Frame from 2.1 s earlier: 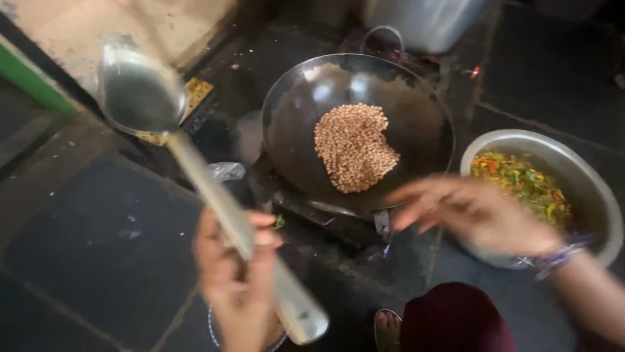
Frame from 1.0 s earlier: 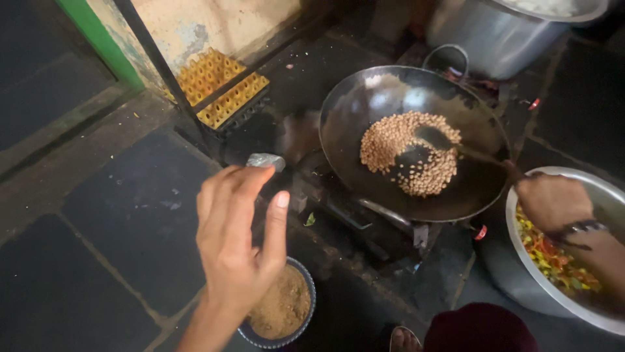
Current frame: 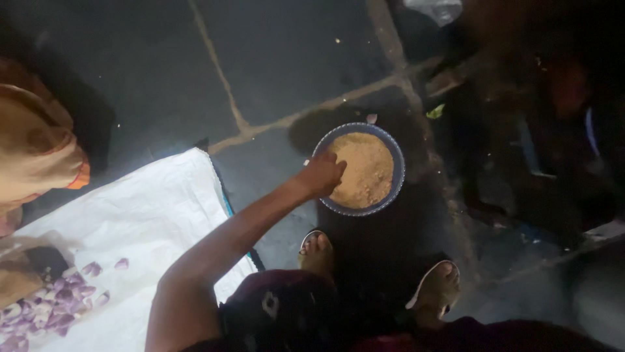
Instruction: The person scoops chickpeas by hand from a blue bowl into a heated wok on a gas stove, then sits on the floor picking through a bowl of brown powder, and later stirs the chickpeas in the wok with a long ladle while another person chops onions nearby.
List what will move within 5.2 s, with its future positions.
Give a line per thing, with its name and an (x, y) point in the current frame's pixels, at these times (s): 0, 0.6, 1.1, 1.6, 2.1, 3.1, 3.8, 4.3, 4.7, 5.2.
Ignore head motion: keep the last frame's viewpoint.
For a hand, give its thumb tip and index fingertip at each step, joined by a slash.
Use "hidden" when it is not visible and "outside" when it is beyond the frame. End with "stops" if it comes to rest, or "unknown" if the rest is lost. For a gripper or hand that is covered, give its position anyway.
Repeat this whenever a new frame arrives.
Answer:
small handful of chickpeas: hidden (349, 176) (355, 177) (348, 187) (340, 184) (338, 186) (342, 197) (333, 185) (338, 186) (338, 195)
left hand: (337, 182)/(340, 168) (350, 186)/(359, 174) (356, 184)/(361, 174) (352, 189)/(352, 185) (346, 177)/(350, 178) (339, 173)/(343, 177) (343, 182)/(350, 186) (338, 183)/(340, 179) (336, 174)/(341, 179) (336, 183)/(342, 186)
right hand: (587, 295)/(569, 263) (476, 303)/(447, 267) (379, 181)/(367, 163) (368, 209)/(371, 189) (359, 193)/(355, 185) (367, 172)/(357, 177) (377, 180)/(373, 171) (358, 177)/(356, 169) (377, 174)/(378, 168) (361, 182)/(361, 176)

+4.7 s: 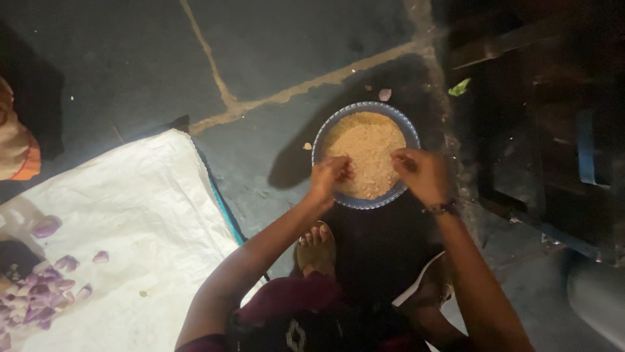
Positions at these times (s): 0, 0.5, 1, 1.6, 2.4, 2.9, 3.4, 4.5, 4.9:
small handful of chickpeas: (346, 171) (345, 180) (343, 180) (332, 169) (320, 159) (336, 178) (334, 179) (346, 185) (347, 185)
left hand: (345, 158)/(349, 163) (343, 167)/(350, 170) (342, 166)/(351, 169) (326, 155)/(335, 162) (312, 146)/(322, 150) (332, 162)/(341, 167) (331, 165)/(338, 170) (345, 174)/(352, 174) (346, 172)/(353, 175)
right hand: (394, 163)/(394, 155) (375, 170)/(374, 163) (370, 177)/(375, 171) (361, 165)/(359, 158) (338, 177)/(338, 171) (373, 166)/(371, 156) (351, 181)/(350, 171) (402, 163)/(400, 159) (400, 164)/(405, 161)

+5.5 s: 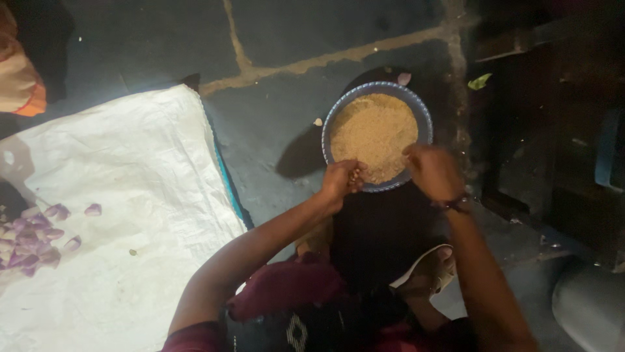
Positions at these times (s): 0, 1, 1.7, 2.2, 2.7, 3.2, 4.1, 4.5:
right hand: (405, 164)/(403, 153) (403, 163)/(402, 161) (409, 159)/(410, 154) (393, 171)/(389, 169) (404, 169)/(397, 166) (397, 169)/(398, 168) (381, 172)/(376, 161) (406, 160)/(405, 150)

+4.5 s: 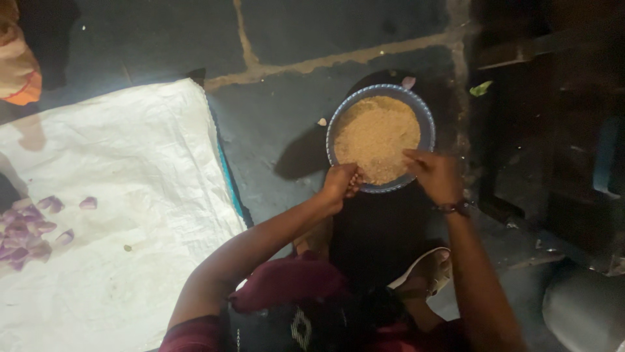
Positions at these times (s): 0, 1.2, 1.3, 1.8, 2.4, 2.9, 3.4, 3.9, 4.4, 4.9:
left hand: (355, 167)/(360, 176) (346, 157)/(352, 166) (345, 158)/(351, 168) (347, 156)/(352, 166) (348, 152)/(358, 164) (365, 159)/(371, 169) (361, 160)/(368, 170) (363, 161)/(369, 172) (365, 166)/(372, 176) (359, 167)/(365, 174)
right hand: (407, 163)/(406, 153) (375, 171)/(375, 152) (381, 163)/(381, 149) (406, 148)/(400, 136) (407, 149)/(404, 136) (394, 154)/(391, 142) (400, 149)/(398, 139) (398, 162)/(400, 159) (398, 172)/(396, 160) (391, 164)/(391, 158)

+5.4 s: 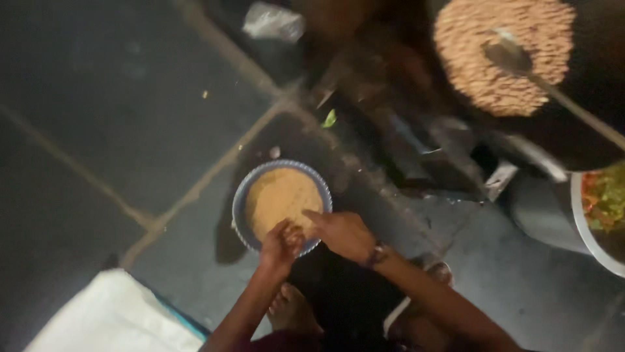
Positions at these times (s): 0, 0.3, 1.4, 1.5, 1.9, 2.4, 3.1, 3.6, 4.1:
long metal ladle: (578, 111) (578, 111) (536, 137) (527, 108) outside (607, 84) outside (605, 84) (572, 64)
left hand: (286, 215)/(288, 222) (354, 60)/(365, 81) unknown
right hand: (315, 235)/(308, 215) (518, 285)/(489, 258) (591, 194)/(576, 144) (562, 166)/(563, 115) outside outside outside outside (588, 115)/(601, 105)

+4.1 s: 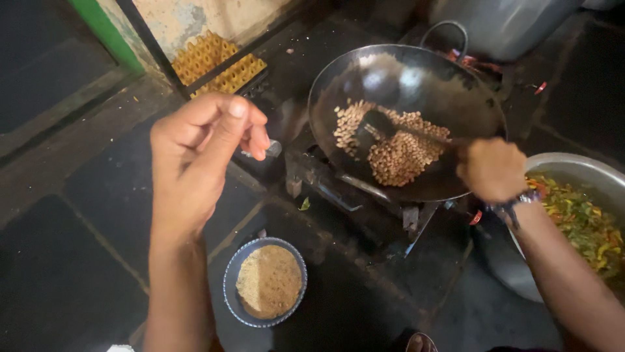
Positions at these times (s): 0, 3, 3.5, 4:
left hand: (238, 110)/(256, 121) (275, 290)/(278, 290) (294, 184)/(293, 168) (276, 227)/(265, 225)

